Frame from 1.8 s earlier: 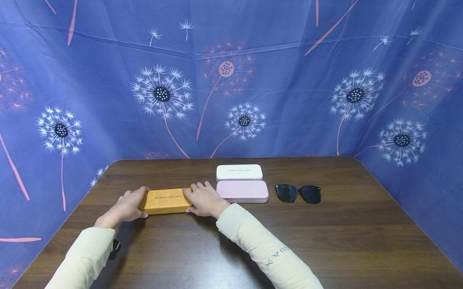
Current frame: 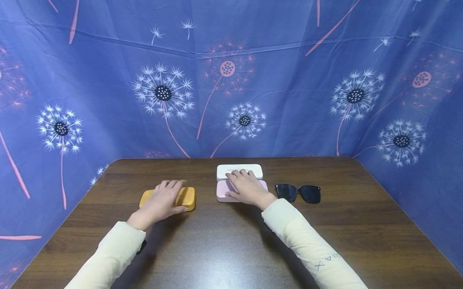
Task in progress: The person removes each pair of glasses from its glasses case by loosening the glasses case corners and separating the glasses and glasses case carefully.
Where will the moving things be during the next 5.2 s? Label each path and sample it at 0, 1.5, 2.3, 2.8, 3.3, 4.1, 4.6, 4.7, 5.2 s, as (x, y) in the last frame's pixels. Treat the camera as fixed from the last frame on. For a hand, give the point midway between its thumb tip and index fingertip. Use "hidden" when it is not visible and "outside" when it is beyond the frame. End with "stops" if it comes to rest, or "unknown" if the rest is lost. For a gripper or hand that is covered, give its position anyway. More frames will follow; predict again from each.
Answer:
pink glasses case: (242, 191) (242, 191) (243, 190) (242, 191) (242, 195) (243, 206) (243, 211) stops
left hand: (189, 197) (225, 195) (225, 193) (224, 192) (224, 196) (223, 208) (223, 213) stops
right hand: (229, 185) (263, 192) (263, 193) (262, 192) (263, 196) (265, 208) (267, 213) stops

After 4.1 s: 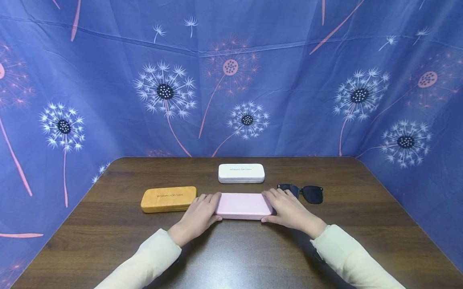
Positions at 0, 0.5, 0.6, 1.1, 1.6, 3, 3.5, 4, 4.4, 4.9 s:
right hand: (267, 208) (268, 213) (268, 214) (268, 214) (267, 214) (267, 212) (266, 210) (266, 207) (266, 204) (266, 196)

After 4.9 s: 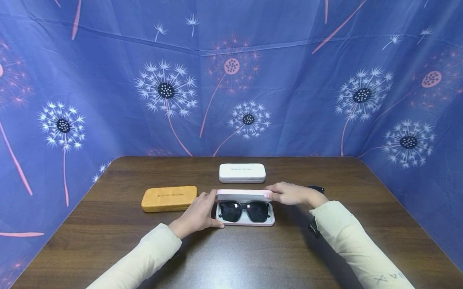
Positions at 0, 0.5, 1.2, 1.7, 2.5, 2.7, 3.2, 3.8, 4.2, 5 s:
right hand: (268, 197) (269, 192) (270, 184) (260, 195) (251, 211) (250, 212) (249, 213) (249, 210) (248, 209) (257, 206)

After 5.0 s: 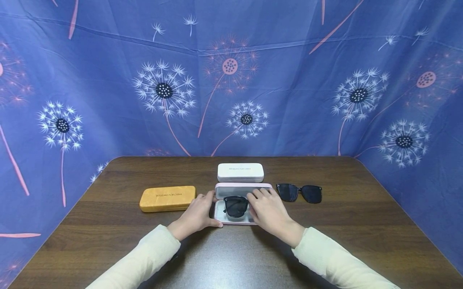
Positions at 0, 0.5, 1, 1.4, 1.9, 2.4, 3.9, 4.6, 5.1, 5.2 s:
black sunglasses: (249, 206) (264, 205) (278, 206) (289, 206) (299, 207) (303, 210) stops
right hand: (255, 205) (269, 204) (283, 202) (296, 205) (307, 206) (310, 207) (304, 202) (281, 192) (271, 187) (269, 186)

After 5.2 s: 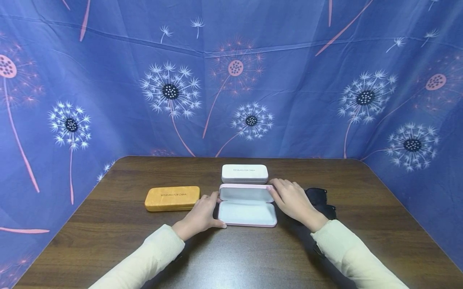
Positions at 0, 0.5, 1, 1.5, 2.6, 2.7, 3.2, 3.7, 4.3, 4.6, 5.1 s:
right hand: (273, 187) (268, 185) (267, 185) (268, 185) (265, 194) (264, 195) (264, 200) (264, 205) (263, 216) stops

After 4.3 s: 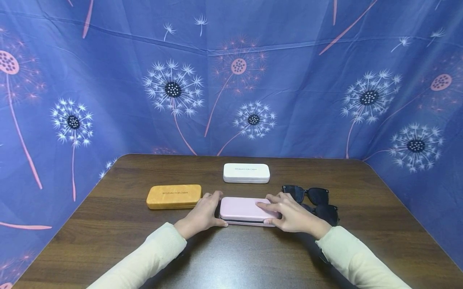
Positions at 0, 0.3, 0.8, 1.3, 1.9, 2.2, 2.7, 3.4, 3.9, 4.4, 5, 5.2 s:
pink glasses case: (249, 211) (249, 211) (249, 211) (250, 211) (249, 211) (246, 210) (238, 212) (220, 217) (203, 219) (188, 220) (177, 221) (175, 221)
left hand: (229, 212) (230, 212) (231, 213) (231, 213) (231, 212) (229, 212) (220, 216) (202, 223) (182, 225) (166, 228) (155, 227) (153, 228)
right hand: (265, 216) (264, 218) (266, 217) (269, 216) (269, 215) (267, 213) (258, 215) (241, 220) (223, 222) (209, 224) (199, 226) (197, 226)

